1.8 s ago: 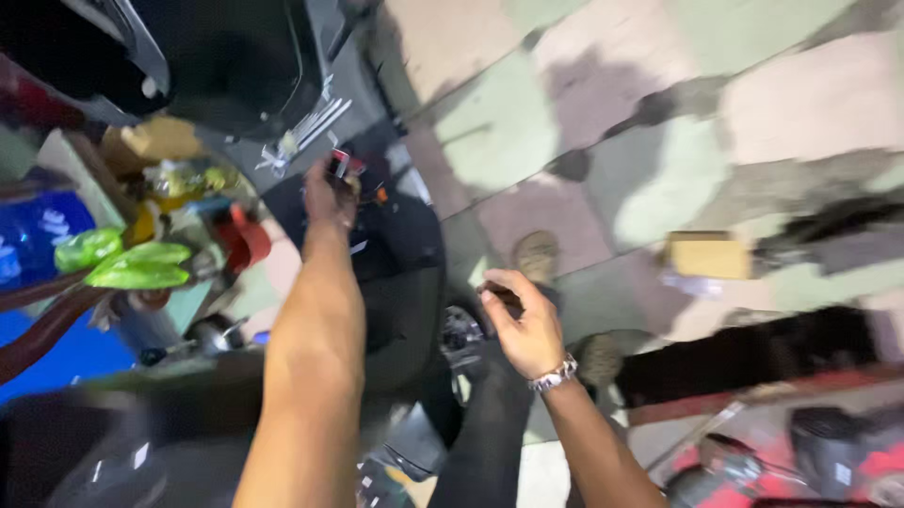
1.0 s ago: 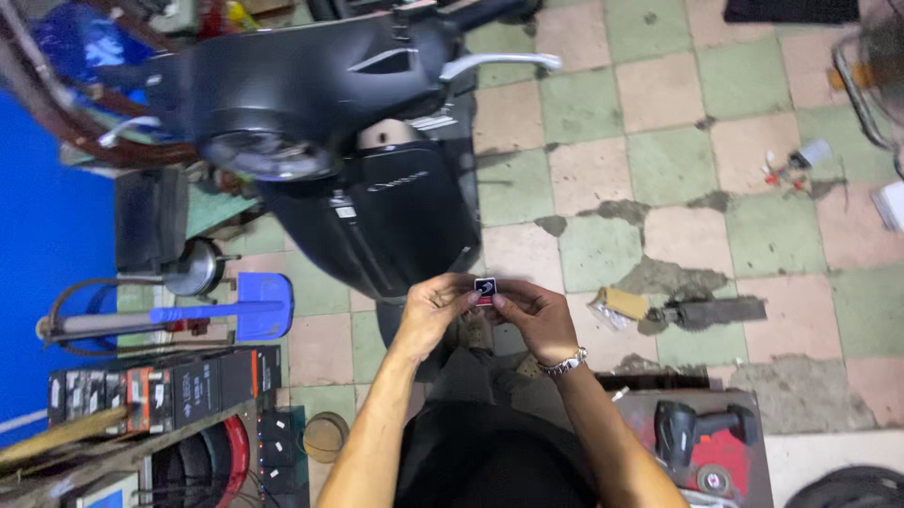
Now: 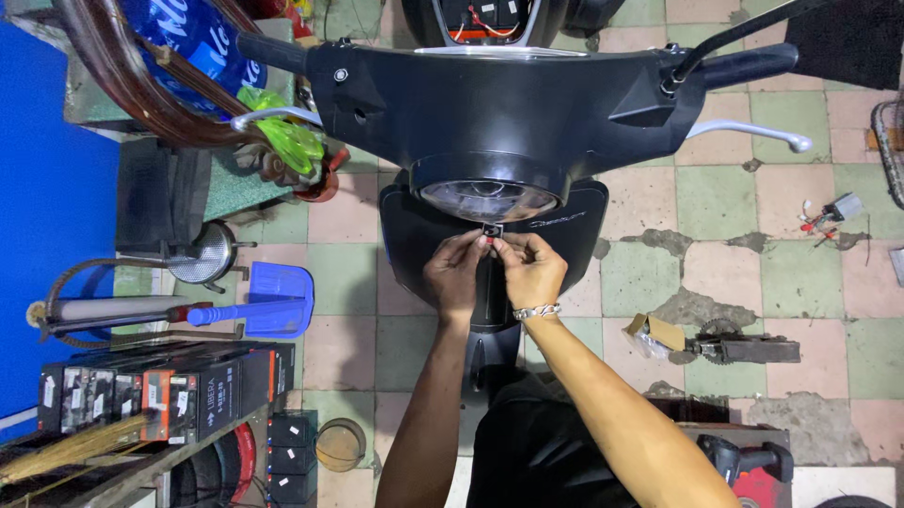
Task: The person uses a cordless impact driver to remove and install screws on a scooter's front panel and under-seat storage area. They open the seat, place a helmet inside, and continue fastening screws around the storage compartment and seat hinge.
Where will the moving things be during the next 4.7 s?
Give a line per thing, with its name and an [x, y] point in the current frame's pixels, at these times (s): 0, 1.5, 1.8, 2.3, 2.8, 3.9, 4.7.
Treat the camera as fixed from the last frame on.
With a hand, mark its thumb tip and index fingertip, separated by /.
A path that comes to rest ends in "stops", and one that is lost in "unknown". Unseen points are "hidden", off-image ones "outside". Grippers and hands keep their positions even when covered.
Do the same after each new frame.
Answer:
left hand: [480, 240]/[478, 231] [512, 285]/[516, 296] [618, 296]/[613, 300] [665, 167]/[656, 176] [638, 98]/[639, 105] outside outside
right hand: [498, 241]/[502, 237] [584, 283]/[583, 291] [629, 251]/[624, 254] [665, 157]/[656, 164] [667, 74]/[660, 81] outside outside

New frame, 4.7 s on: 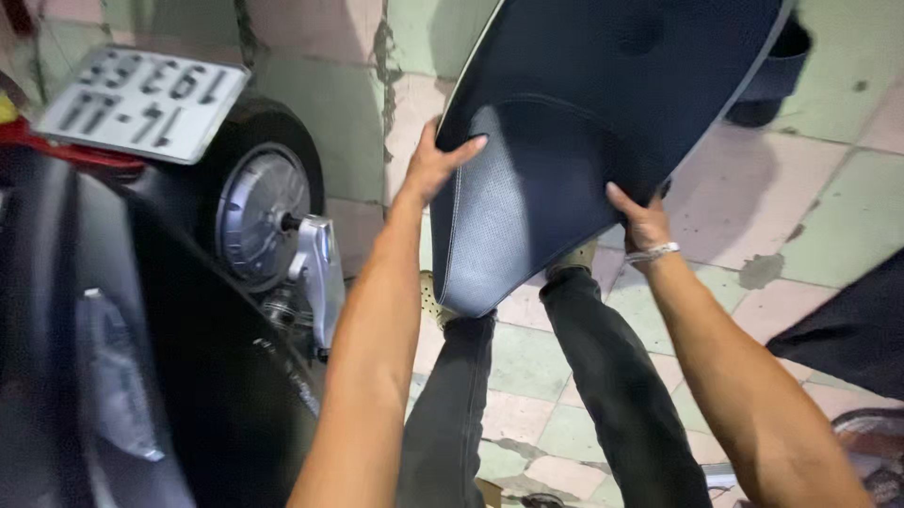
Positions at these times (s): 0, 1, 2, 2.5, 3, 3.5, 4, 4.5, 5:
black scooter seat: [593, 120] [179, 477] outside outside outside outside outside outside outside
left hand: [503, 126]/[453, 93] outside outside outside outside outside outside outside outside
right hand: [589, 156]/[620, 126] outside/[506, 492] outside/[215, 506] outside outside outside outside outside outside

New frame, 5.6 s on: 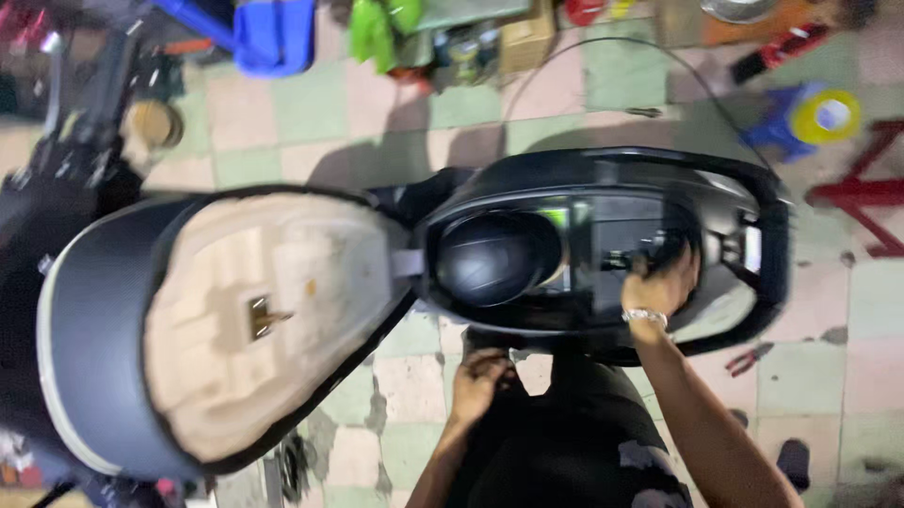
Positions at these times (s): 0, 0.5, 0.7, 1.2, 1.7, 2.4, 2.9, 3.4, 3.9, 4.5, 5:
black scooter seat: [219, 327] [219, 327] [257, 285] [449, 315] stops
black plastic storage bucket: [565, 257] [558, 272] [577, 284] [605, 297] [582, 309] [567, 310] stops
black helmet: [494, 257] [497, 269] [525, 253] hidden hidden hidden hidden hidden hidden hidden hidden
orange cable with white connector: hidden hidden [677, 266] [574, 305] [548, 324] [513, 337] [518, 316] [563, 284] [564, 279] [553, 287] [549, 286]
left hand: [499, 360]/[498, 349] [577, 333]/[576, 322] [576, 288]/[575, 280] [592, 288]/[565, 274] [558, 297]/[558, 266] [502, 306]/[494, 303] [527, 268]/[518, 268] [573, 246]/[566, 241] [575, 251]/[574, 243] [560, 252]/[555, 250] [569, 253]/[549, 260]
right hand: [635, 256]/[664, 238] [645, 296]/[645, 294] [657, 335]/[658, 319] [653, 369]/[647, 350] [610, 378]/[606, 381] [553, 241]/[548, 229] [563, 218]/[547, 224] [587, 247]/[566, 256] [589, 249]/[567, 260] [587, 246]/[568, 262] [585, 250]/[561, 252]

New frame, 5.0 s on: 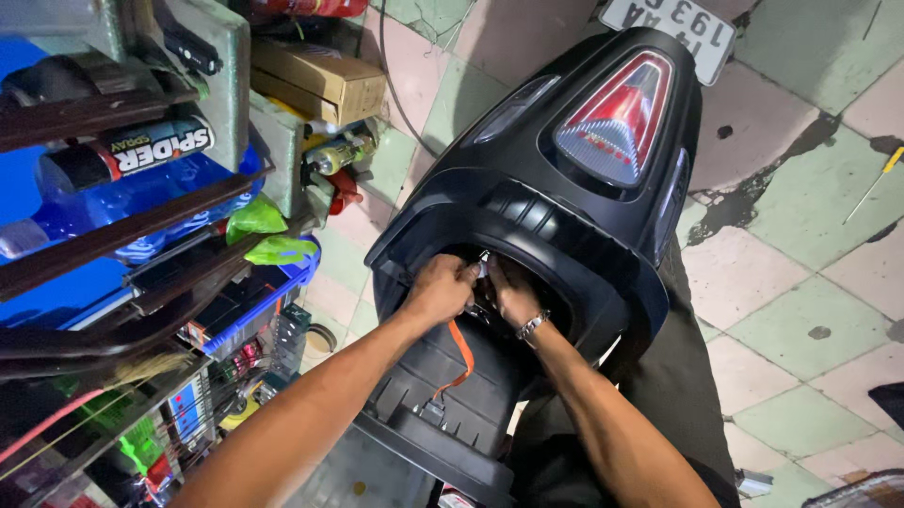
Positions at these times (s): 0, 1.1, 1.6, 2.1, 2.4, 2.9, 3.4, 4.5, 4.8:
left hand: [476, 267]/[466, 293] [482, 276]/[475, 302] [483, 288]/[469, 308] [481, 291]/[470, 284] [480, 274]/[467, 280] [481, 279]/[466, 290] [483, 276]/[470, 290] [493, 286]/[489, 280] [491, 285]/[487, 279]
right hand: [485, 251]/[477, 267] [491, 257]/[482, 261] [493, 250]/[480, 265] [482, 272]/[465, 279] [499, 264]/[483, 276] [494, 264]/[483, 275] [491, 254]/[484, 243] [517, 273]/[497, 290] [516, 276]/[497, 289]

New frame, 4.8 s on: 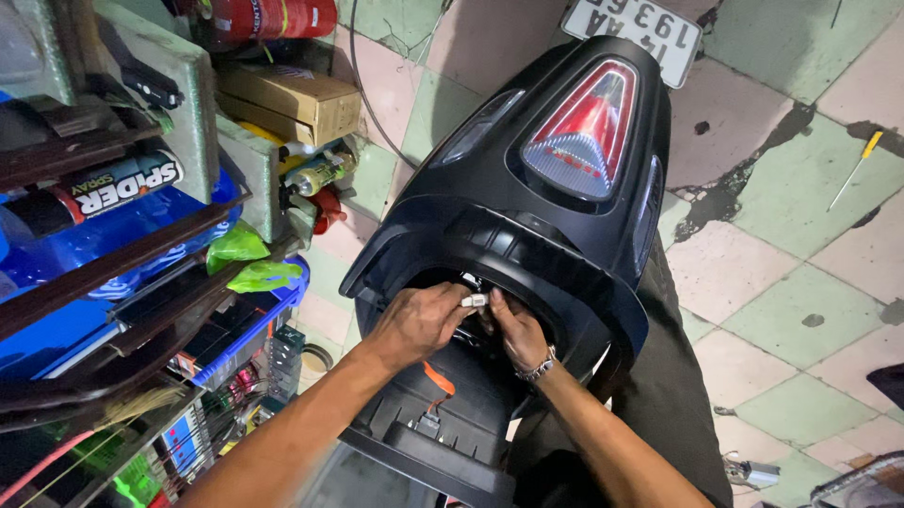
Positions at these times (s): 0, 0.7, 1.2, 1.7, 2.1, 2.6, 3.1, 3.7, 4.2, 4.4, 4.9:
black plastic storage bucket: [435, 416] [435, 416] [435, 416] [435, 416] [427, 399] [442, 382] [441, 374] [450, 321] [438, 263] stops
black helmet: hidden hidden hidden hidden [418, 405] [433, 393] [434, 384] [418, 379] [410, 354] stops
orange cable with white connector: [438, 378] [440, 385] [435, 381] [448, 363] [466, 305] [466, 305] hidden hidden hidden hidden hidden
left hand: [468, 306]/[464, 299] [470, 307]/[465, 308] [460, 307]/[459, 321] [464, 291]/[462, 314] [401, 293]/[423, 311] [386, 290]/[403, 297] [384, 278]/[408, 287] [403, 310]/[387, 298] [522, 452]/[523, 441] [518, 448]/[522, 441] [500, 402]/[502, 394]
right hand: [496, 291]/[479, 305] [496, 292]/[478, 306] [479, 309]/[471, 311] [482, 300]/[480, 302] [520, 356]/[497, 327] [522, 250]/[530, 250] [462, 243]/[485, 234] [585, 281]/[589, 232] [561, 412]/[560, 384] [530, 489]/[526, 455] [533, 465]/[527, 441]

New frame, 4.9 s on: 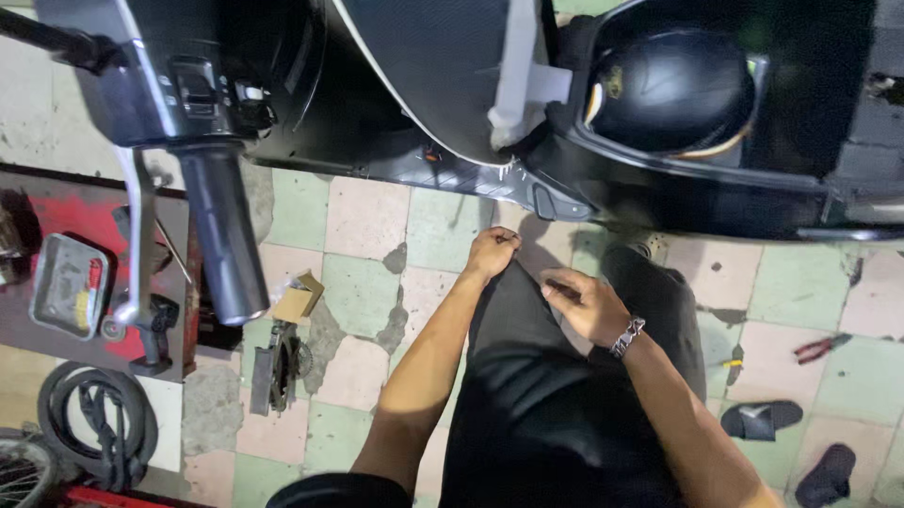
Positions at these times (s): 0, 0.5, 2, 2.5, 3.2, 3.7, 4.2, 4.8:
small metal bolts: hidden hidden [516, 166] [497, 191] [543, 273] [611, 304] [331, 303] [70, 281]
left hand: [523, 232]/[522, 231] [484, 253]/[494, 249] [519, 171]/[519, 159] [508, 191]/[506, 184] [556, 277]/[558, 272] [631, 311]/[622, 304] [339, 300]/[339, 299] [87, 262]/[107, 256]
right hand: [545, 292]/[543, 275] [521, 259]/[518, 252] [504, 214]/[508, 201] [515, 225]/[515, 217] [562, 293]/[570, 282] [654, 331]/[652, 313] [363, 307]/[369, 285] [20, 264]/[28, 252]

